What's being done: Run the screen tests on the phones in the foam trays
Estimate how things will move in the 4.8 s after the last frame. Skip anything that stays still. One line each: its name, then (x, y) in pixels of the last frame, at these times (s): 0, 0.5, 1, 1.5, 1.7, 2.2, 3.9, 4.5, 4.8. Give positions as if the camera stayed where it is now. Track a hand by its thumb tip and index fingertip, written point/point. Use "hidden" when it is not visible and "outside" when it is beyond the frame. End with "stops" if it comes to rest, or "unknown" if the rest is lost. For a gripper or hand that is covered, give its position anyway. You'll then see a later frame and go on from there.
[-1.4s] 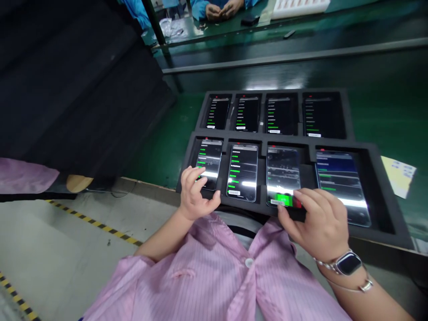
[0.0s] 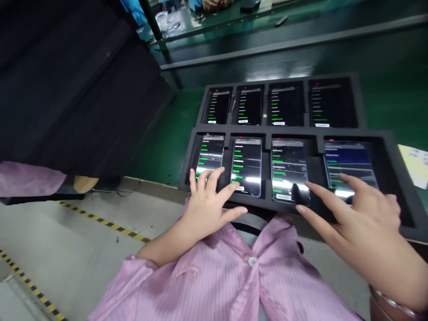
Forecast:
left hand: (243, 207)/(236, 184) (244, 177)/(237, 156) (238, 201)/(233, 177) (245, 182)/(237, 161) (248, 194)/(239, 167) (251, 170)/(231, 125) (211, 172)/(200, 152) (208, 170)/(193, 148) (215, 176)/(196, 148)

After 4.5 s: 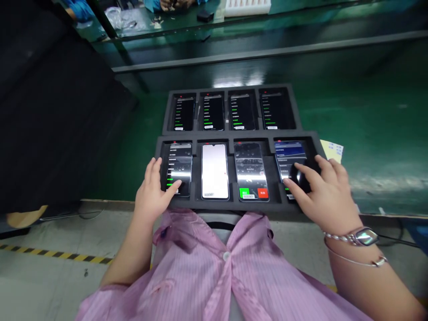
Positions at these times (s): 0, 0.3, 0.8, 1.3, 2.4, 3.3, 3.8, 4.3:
left hand: (177, 179)/(159, 157) (184, 185)/(161, 159) (223, 199)/(217, 178) (225, 199)/(220, 183) (183, 189)/(183, 179) (183, 189)/(179, 174) (161, 188)/(154, 174) (155, 116)/(146, 106)
right hand: (287, 180)/(298, 162) (290, 186)/(307, 165) (262, 197)/(263, 180) (260, 196)/(263, 180) (256, 195)/(263, 176) (308, 200)/(316, 178) (330, 187)/(335, 177) (349, 97)/(345, 93)

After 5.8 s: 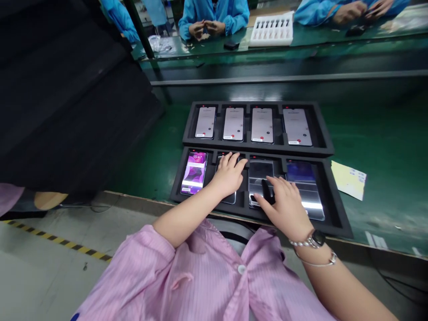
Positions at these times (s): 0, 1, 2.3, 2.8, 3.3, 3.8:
left hand: (236, 173)/(245, 161) (215, 206)/(213, 189) (222, 184)/(218, 166) (217, 220)/(213, 194) (223, 171)/(219, 160) (220, 193)/(215, 173)
right hand: (256, 193)/(264, 178) (272, 214)/(274, 198) (265, 187)/(271, 174) (289, 233)/(284, 202) (259, 177)/(268, 165) (257, 201)/(266, 181)

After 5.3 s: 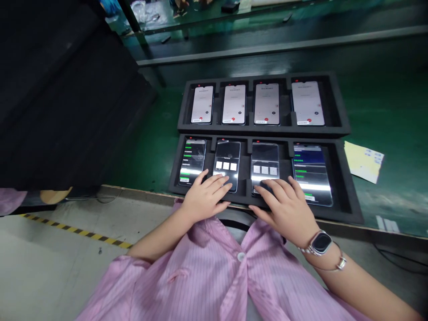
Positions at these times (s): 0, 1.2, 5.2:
left hand: (230, 200)/(231, 186) (237, 194)/(230, 172) (199, 178)/(183, 158)
right hand: (252, 203)/(255, 188) (252, 203)/(256, 188) (337, 320)/(254, 261)

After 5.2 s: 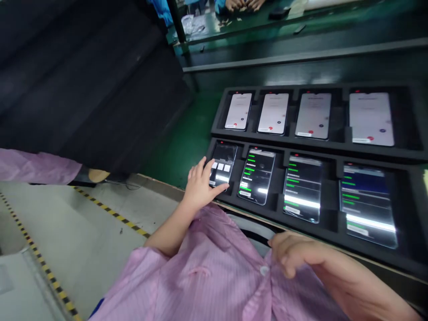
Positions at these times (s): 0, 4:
left hand: (226, 183)/(212, 161) (235, 180)/(250, 172)
right hand: outside/(287, 282) (422, 263)/(358, 189)

